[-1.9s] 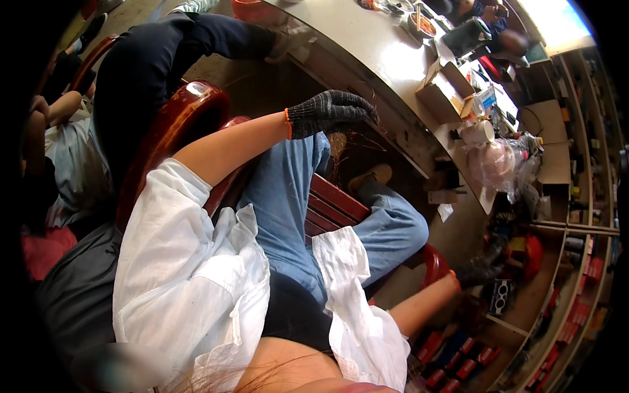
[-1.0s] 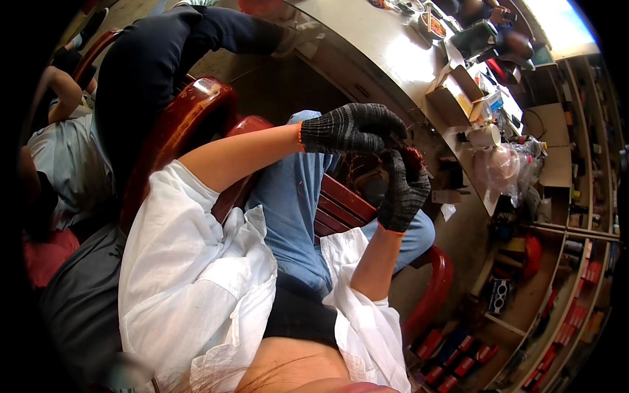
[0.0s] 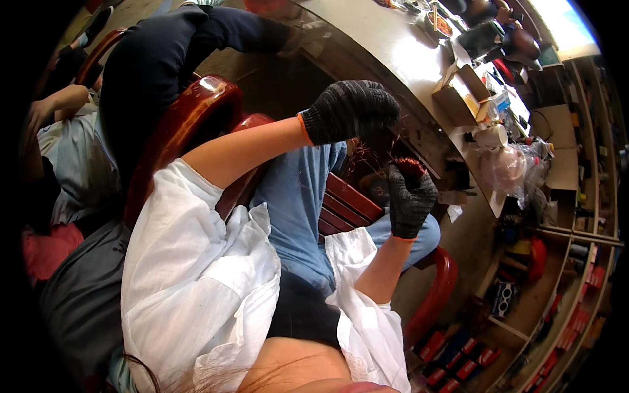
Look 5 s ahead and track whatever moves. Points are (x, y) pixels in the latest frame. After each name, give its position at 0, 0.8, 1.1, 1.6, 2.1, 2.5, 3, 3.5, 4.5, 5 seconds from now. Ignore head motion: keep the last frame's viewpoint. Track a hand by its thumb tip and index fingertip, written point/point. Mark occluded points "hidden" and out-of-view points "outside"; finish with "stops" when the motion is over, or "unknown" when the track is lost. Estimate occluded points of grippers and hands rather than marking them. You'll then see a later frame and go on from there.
copper-wound motor coil: (409, 167) (447, 170) (466, 167) (462, 170) (414, 169) (387, 117) (351, 102) (383, 125) (419, 153) (420, 154)
tangle of loose copper wire: (369, 152) (391, 169) (403, 168) (391, 149) (316, 119) (326, 139) (320, 143) (356, 143) (367, 144) (373, 148)
left hand: (387, 119)/(391, 111) (361, 144)/(374, 132) (376, 177)/(402, 143) (420, 94)/(428, 98) (564, 36)/(560, 53) (593, 105)/(587, 100) (578, 118)/(582, 105) (364, 68)/(361, 71) (296, 130)/(294, 134) (310, 124)/(313, 135)
right hand: (395, 168)/(400, 165) (463, 184)/(461, 174) (471, 185)/(481, 171) (480, 180)/(469, 164) (401, 167)/(407, 162) (350, 127)/(386, 116) (337, 104)/(346, 104) (401, 123)/(384, 115) (428, 159)/(416, 148) (428, 171)/(417, 160)

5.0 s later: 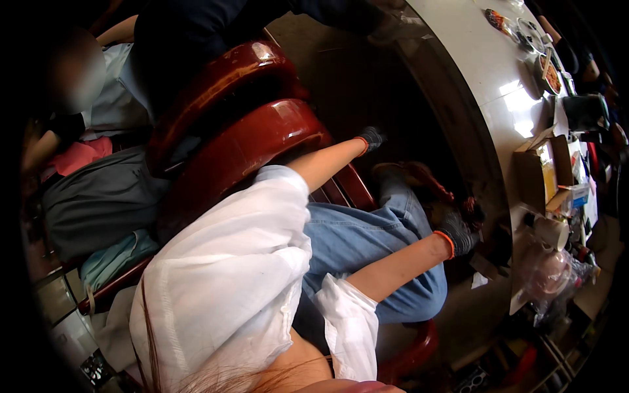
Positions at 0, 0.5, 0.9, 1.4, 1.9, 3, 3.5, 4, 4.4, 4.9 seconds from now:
copper-wound motor coil: (473, 212) (480, 255) hidden hidden hidden (482, 249) (499, 343) (484, 339) (463, 322) (473, 336)
tangle of loose copper wire: (429, 181) hidden hidden hidden hidden (458, 240) (450, 286) (400, 237) (420, 315) (432, 310)
left hand: (378, 125)/(376, 137) (363, 119)/(357, 127) (430, 197)/(422, 199) (413, 176)/(405, 174) (367, 124)/(358, 121) (451, 249)/(475, 236) (395, 223)/(401, 216) (352, 208)/(358, 195) (401, 300)/(430, 290) (408, 297)/(406, 297)
right hand: (472, 234)/(466, 217) (468, 238)/(462, 222) (468, 236)/(462, 221) (467, 236)/(461, 222) (467, 234)/(461, 220) (495, 277)/(499, 256) (500, 359)/(507, 355) (494, 344)/(495, 336) (474, 330)/(470, 317) (476, 361)/(484, 337)

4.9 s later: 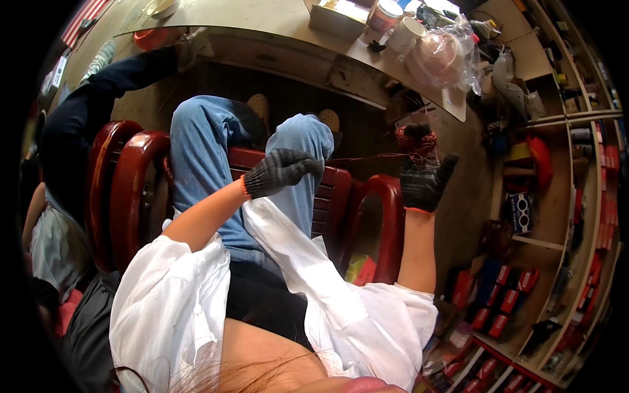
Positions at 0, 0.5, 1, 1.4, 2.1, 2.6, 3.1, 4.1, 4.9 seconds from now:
copper-wound motor coil: (417, 140) (408, 150) (388, 146) (384, 149) (390, 146) (389, 149) (358, 154) (384, 141) (436, 155)
tangle of loose copper wire: (349, 159) (284, 165) (336, 157) (343, 163) (267, 170) (224, 161) (220, 162) (220, 164) (244, 180)
left hand: (312, 169)/(318, 174) (217, 173)/(224, 171) (314, 187)/(324, 130) (327, 178)/(334, 166) (226, 180)/(224, 176) (187, 160)/(182, 157) (185, 161)/(181, 154) (185, 171)/(183, 160) (202, 186)/(198, 181)
right hand: (453, 154)/(428, 131) (436, 146)/(422, 138) (392, 148)/(384, 136) (376, 159)/(378, 141) (392, 140)/(386, 140) (380, 145)/(378, 145) (344, 160)/(350, 155) (371, 145)/(381, 144) (444, 142)/(440, 142)

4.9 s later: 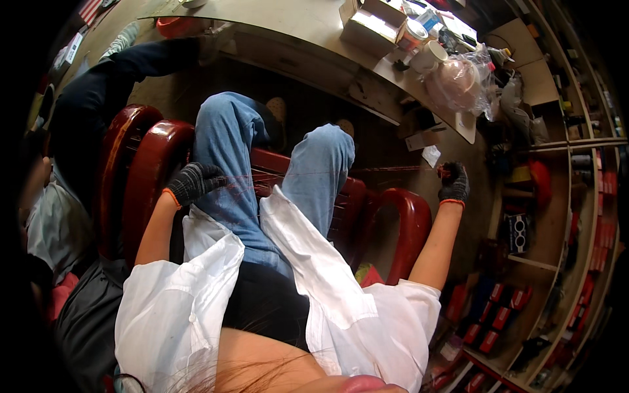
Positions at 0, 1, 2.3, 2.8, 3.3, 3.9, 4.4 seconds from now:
copper-wound motor coil: (446, 173) (434, 151) (406, 156) stops
tangle of loose copper wire: (265, 181) (258, 174) (246, 160) (245, 169) (238, 168) stops
left hand: (224, 183)/(218, 177) (378, 167)/(386, 151) (357, 130)/(356, 125) (378, 159)/(376, 144) (372, 146)/(375, 150) (365, 147)/(372, 148) (360, 142)/(366, 143)
right hand: (454, 161)/(451, 161) (429, 149)/(431, 142) (391, 154)/(401, 154) (385, 153)/(387, 152) (404, 156)/(399, 153) (407, 153)/(400, 151) (395, 156)/(392, 154)

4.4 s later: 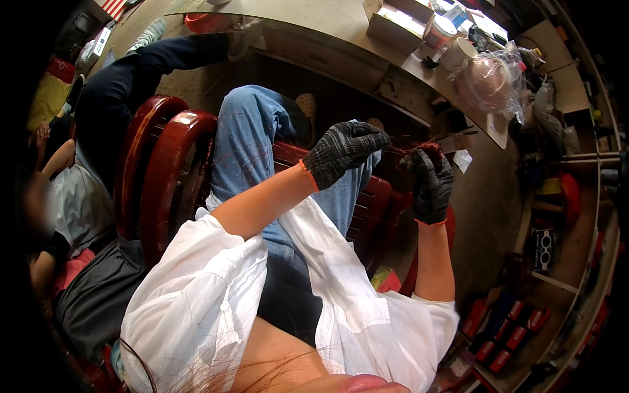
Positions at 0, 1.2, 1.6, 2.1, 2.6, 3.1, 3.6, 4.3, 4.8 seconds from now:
copper-wound motor coil: (426, 154) (435, 151) (454, 164) (413, 151) (415, 153) (411, 155) (401, 156) (395, 163) (402, 159)
left hand: (381, 138)/(387, 140) (374, 129)/(378, 128) (354, 110)/(354, 105) (387, 150)/(390, 145) (386, 151)/(390, 141) (386, 153)/(388, 142) (383, 156)/(383, 144) (369, 124)/(370, 116) (348, 101)/(350, 91)
right hand: (418, 155)/(415, 153) (422, 151)/(431, 149) (437, 158)/(445, 152) (413, 151)/(404, 149) (412, 154)/(406, 150) (405, 156)/(398, 152) (393, 159)/(387, 156) (387, 174)/(382, 169) (392, 167)/(387, 164)

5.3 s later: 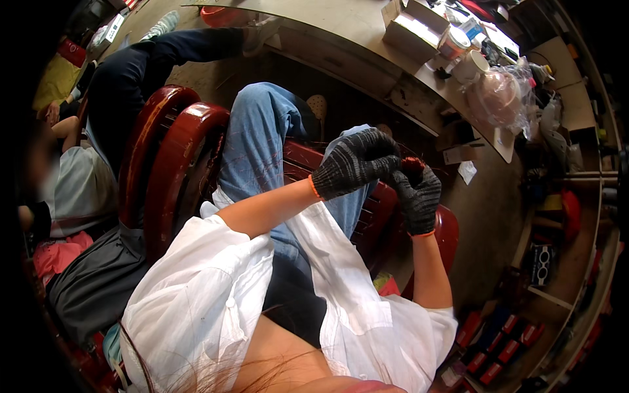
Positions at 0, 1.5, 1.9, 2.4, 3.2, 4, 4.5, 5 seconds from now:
copper-wound motor coil: (412, 168) (421, 166) (436, 165) (432, 164) (430, 162) (436, 164) (436, 167) (448, 168)
tangle of loose copper wire: (260, 167) (262, 164) (261, 161) (270, 166) (266, 165) (271, 169) (270, 172) (282, 187)
left hand: (391, 156)/(396, 148) (389, 150)/(394, 148) (394, 162)/(398, 157) (399, 164)/(399, 147) (400, 165)/(407, 169) (403, 152)/(405, 149) (388, 137)/(393, 133) (345, 157)/(361, 145)
right hand: (396, 172)/(399, 166) (407, 168)/(407, 162) (423, 162)/(424, 157) (419, 164)/(419, 158) (418, 162)/(416, 158) (423, 164)/(423, 159) (420, 166)/(432, 162) (430, 165)/(437, 162)

